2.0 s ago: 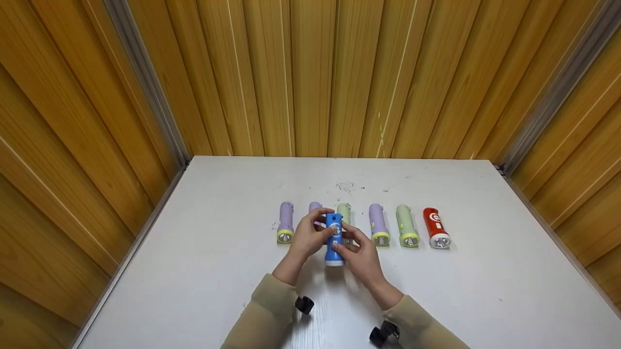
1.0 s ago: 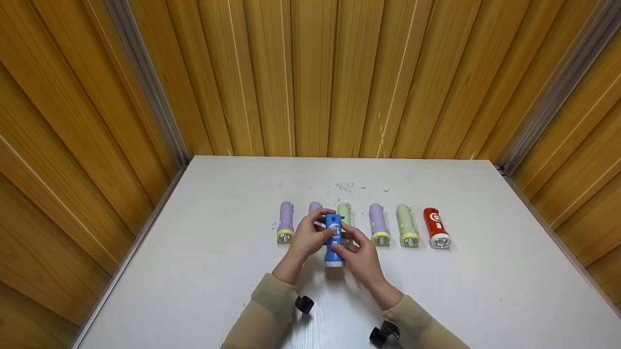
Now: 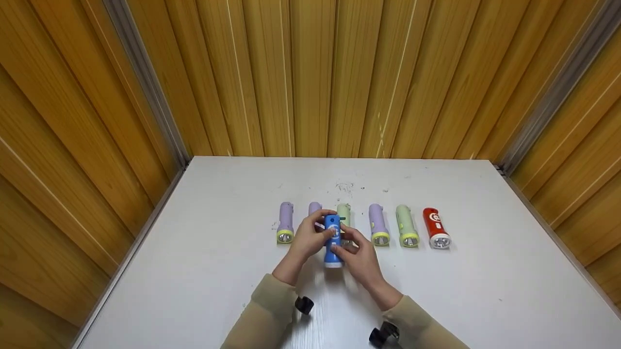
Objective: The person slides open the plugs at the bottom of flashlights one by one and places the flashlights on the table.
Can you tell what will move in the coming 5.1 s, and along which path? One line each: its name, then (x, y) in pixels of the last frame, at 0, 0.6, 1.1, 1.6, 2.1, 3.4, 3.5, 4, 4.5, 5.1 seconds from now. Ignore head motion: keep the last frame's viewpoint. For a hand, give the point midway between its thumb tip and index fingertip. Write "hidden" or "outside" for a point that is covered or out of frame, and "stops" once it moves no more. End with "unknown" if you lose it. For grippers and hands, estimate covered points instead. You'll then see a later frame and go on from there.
blue flashlight: (333, 241) (333, 242) (333, 242) (333, 241) (334, 239) (337, 234) (336, 233) (330, 229) stops
left hand: (341, 225) (341, 225) (341, 225) (342, 224) (342, 221) (341, 220) (340, 220) (333, 215) stops

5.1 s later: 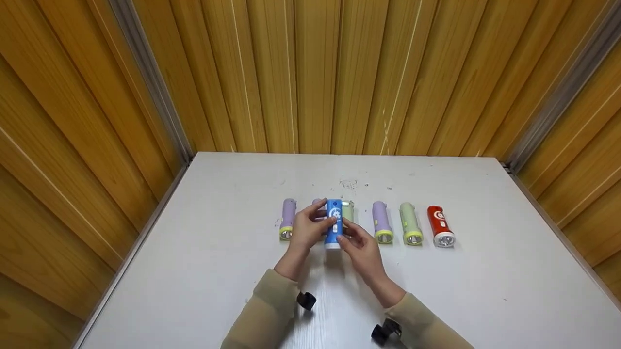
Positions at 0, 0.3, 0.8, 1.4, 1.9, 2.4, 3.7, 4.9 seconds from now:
blue flashlight: (334, 224) (332, 220) (323, 216) (310, 213) (295, 208) (284, 207) (256, 214) (257, 221)
left hand: (336, 212) (335, 208) (325, 204) (312, 199) (297, 194) (286, 194) (257, 204) (259, 214)
right hand: (345, 231) (343, 227) (334, 223) (320, 217) (306, 211) (293, 209) (265, 224) (268, 238)

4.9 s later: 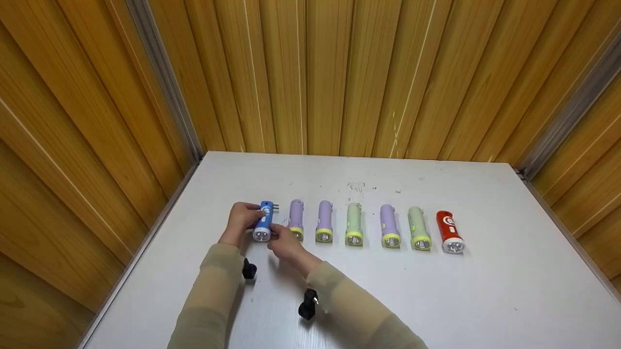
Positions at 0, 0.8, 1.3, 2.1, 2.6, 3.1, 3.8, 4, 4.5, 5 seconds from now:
left hand: (266, 214) (265, 215) (264, 216) (264, 199) (288, 201) (295, 211) (296, 215) (296, 215) (295, 207) (301, 201)
right hand: (274, 238) (272, 240) (270, 233) (286, 214) (301, 213) (304, 217) (304, 222) (304, 221) (303, 215) (309, 211)

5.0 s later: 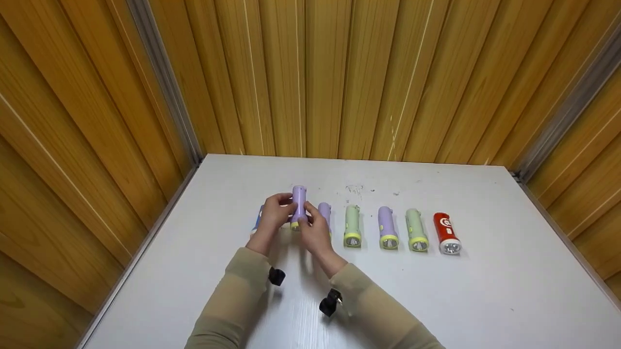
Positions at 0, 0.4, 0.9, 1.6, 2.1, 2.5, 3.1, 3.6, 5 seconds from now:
purple flashlight with yellow rim: (298, 208) (309, 209) (325, 214) (339, 223) (340, 227) (340, 230) (336, 232) stops
left hand: (299, 203) (310, 204) (328, 210) (342, 221) (344, 225) (344, 225) stops
right hand: (308, 213) (319, 215) (336, 221) (352, 226) (351, 227) (350, 228) (346, 230) (344, 231) (342, 234)

